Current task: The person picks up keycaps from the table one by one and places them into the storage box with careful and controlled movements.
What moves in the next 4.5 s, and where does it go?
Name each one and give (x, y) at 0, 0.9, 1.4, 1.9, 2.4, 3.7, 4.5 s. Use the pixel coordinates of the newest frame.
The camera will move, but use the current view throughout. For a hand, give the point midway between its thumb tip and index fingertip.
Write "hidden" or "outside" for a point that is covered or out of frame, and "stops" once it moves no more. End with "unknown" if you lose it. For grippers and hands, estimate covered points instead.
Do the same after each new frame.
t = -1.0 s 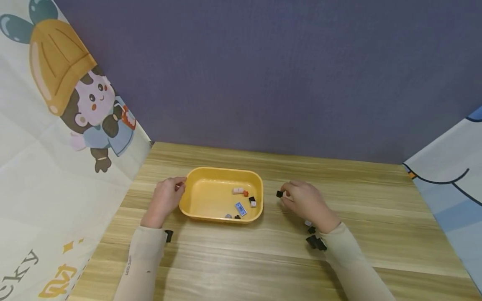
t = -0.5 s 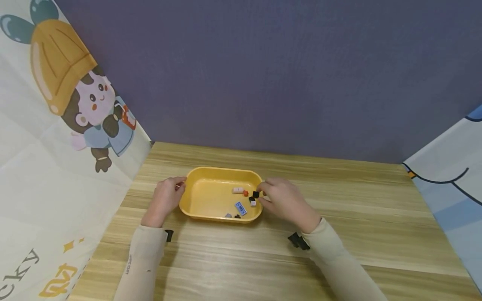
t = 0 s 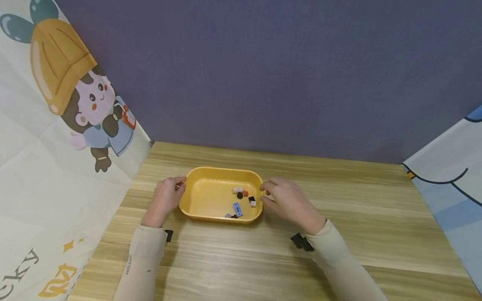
black keycap: (311, 229) (311, 229) (311, 228) (311, 227) (298, 207) (227, 206) (227, 206)
right hand: (264, 196) (313, 216) (315, 233) (316, 231) (302, 211) (229, 185) (290, 198)

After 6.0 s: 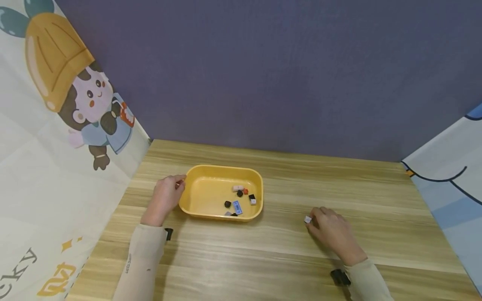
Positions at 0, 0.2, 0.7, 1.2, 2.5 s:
white keycap: (307, 219) (308, 219) (296, 208) (255, 183) (214, 189)
right hand: (313, 223) (312, 222) (300, 211) (258, 187) (227, 176)

